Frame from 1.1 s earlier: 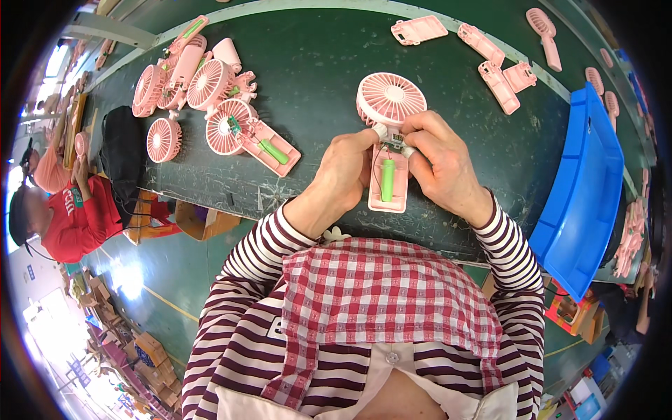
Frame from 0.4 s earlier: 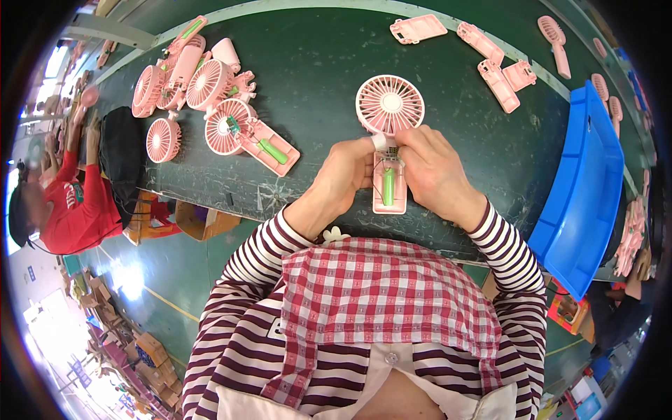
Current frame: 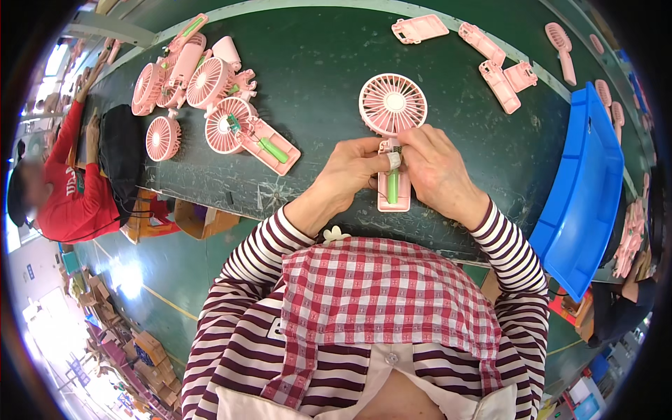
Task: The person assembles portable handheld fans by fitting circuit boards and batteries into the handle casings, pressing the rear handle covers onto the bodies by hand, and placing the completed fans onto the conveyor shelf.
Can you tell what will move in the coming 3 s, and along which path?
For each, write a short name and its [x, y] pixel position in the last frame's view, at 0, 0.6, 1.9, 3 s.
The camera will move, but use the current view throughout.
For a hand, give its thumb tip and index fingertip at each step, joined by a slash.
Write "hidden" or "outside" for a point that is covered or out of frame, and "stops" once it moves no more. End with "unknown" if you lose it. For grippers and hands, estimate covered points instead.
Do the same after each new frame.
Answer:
pink handheld fan with open handle: [394, 133] [395, 134] [373, 106] [367, 109]
left hand: [394, 154]/[399, 151] [394, 154]/[401, 154] [385, 124]/[390, 123] [380, 129]/[384, 121]
right hand: [409, 167]/[407, 155] [410, 164]/[410, 157] [406, 154]/[410, 132] [415, 149]/[418, 126]

